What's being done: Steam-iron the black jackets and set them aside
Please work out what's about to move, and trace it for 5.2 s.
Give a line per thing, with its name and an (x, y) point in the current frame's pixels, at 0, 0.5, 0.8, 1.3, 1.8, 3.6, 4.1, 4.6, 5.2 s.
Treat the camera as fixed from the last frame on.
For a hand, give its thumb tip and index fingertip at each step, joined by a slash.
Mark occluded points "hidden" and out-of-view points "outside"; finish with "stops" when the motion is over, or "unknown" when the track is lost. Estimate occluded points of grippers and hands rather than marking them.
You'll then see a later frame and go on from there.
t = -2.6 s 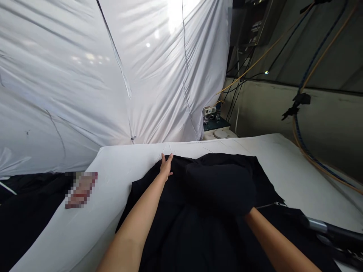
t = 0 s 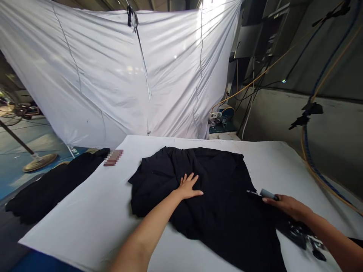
black jacket: (204, 196) (204, 196) (204, 196) (204, 196) (204, 196) (204, 196) (198, 192) (186, 190) (187, 192)
steam iron with hose: (286, 217) (223, 171) (193, 164) (179, 152) (184, 187) (219, 173) (177, 192) (162, 178) (216, 185)
left hand: (201, 193)/(196, 176) (154, 181)/(153, 172) (147, 179)/(149, 172) (141, 169)/(145, 163) (145, 175)/(149, 168) (195, 197)/(199, 194) (135, 156)/(140, 158) (130, 149)/(134, 153) (141, 159)/(142, 163)
right hand: (265, 194)/(273, 203) (211, 162)/(216, 164) (184, 157)/(190, 159) (170, 144)/(177, 147) (172, 181)/(182, 180) (208, 163)/(215, 165) (168, 186)/(176, 183) (159, 170)/(168, 169) (205, 174)/(214, 175)

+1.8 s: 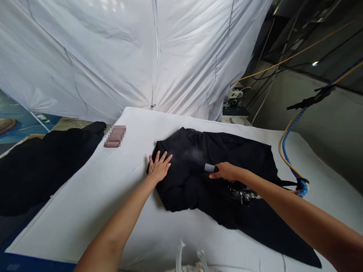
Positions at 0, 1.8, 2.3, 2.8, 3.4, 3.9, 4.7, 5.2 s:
black jacket: (218, 178) (218, 178) (216, 177) (213, 179) (217, 182) (227, 188) stops
steam iron with hose: (222, 181) (253, 165) (221, 190) (197, 171) (255, 180) (304, 213) (324, 187) (226, 176)
left hand: (169, 162)/(171, 154) (236, 192)/(238, 189) (155, 141)/(160, 142) (153, 133)/(155, 136) (166, 146)/(165, 150) (213, 165)/(208, 161) (254, 208)/(257, 207) (178, 161)/(177, 154)
right hand: (210, 174)/(216, 172) (241, 154)/(244, 155) (210, 183)/(213, 177) (193, 162)/(200, 159) (243, 167)/(249, 167) (287, 202)/(288, 199) (300, 164)/(304, 171) (214, 172)/(217, 166)

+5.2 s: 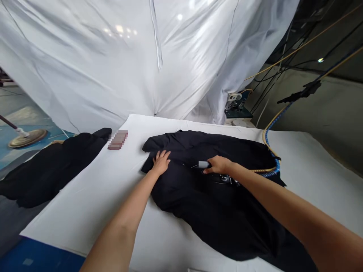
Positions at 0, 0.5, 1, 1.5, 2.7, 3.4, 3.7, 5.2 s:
black jacket: (216, 189) (212, 182) (210, 185) (207, 186) (207, 186) (218, 190) (209, 182) (198, 177)
steam iron with hose: (214, 174) (200, 164) (193, 164) (238, 160) (308, 194) (344, 226) stops
left hand: (171, 160)/(170, 154) (159, 157)/(155, 153) (158, 158)/(154, 156) (178, 154)/(179, 150) (195, 166)/(195, 166) (206, 188)/(199, 188) (188, 170)/(183, 177) (184, 139)/(191, 140)
right hand: (204, 170)/(209, 166) (188, 160)/(195, 157) (181, 159)/(188, 157) (226, 151)/(232, 151) (291, 174)/(305, 181) (286, 181)/(297, 182) (259, 160)/(263, 157) unknown

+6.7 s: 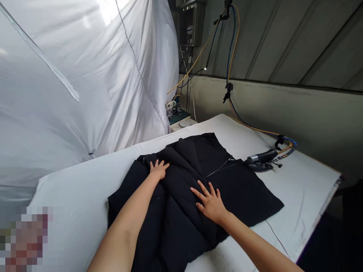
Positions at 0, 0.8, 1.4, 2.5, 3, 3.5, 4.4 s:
black jacket: (184, 196) (184, 200) (218, 210) hidden outside outside hidden
left hand: (165, 172)/(171, 164) (186, 155)/(182, 145) (233, 182)/(239, 172) unknown
right hand: (196, 206)/(190, 189) (219, 197)/(228, 192) (239, 207)/(240, 176) unknown

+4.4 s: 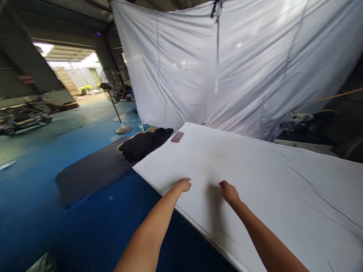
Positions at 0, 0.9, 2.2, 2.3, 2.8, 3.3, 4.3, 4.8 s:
black jacket: (145, 144) (145, 144) (143, 135) (143, 130) (174, 103) (234, 173) (231, 172) (234, 175)
left hand: (193, 186)/(192, 184) (153, 145)/(150, 140) (144, 131)/(146, 132) (144, 126)/(145, 126) (181, 91)/(185, 89) (237, 183)/(237, 171) (230, 172)/(235, 168) (226, 175)/(231, 167)
right hand: (222, 186)/(219, 186) (172, 144)/(173, 144) (146, 128)/(146, 128) (146, 124)/(147, 124) (194, 92)/(193, 93) (266, 198)/(283, 193) (247, 192)/(250, 182) (275, 206)/(282, 199)

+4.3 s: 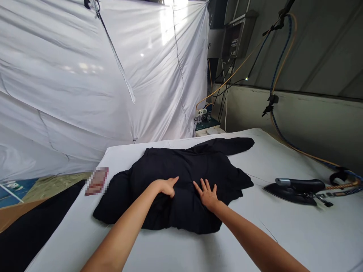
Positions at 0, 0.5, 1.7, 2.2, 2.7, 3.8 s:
black jacket: (179, 187) (182, 188) (188, 187) (185, 180) (181, 182) (202, 183)
left hand: (177, 193)/(180, 180) (175, 194)/(176, 180) (182, 193)/(182, 181) (161, 214)/(159, 181) unknown
right hand: (197, 198)/(195, 184) (218, 196)/(219, 184) (225, 194)/(221, 190) (229, 166)/(222, 156) (200, 197)/(199, 177) (244, 211)/(226, 196)

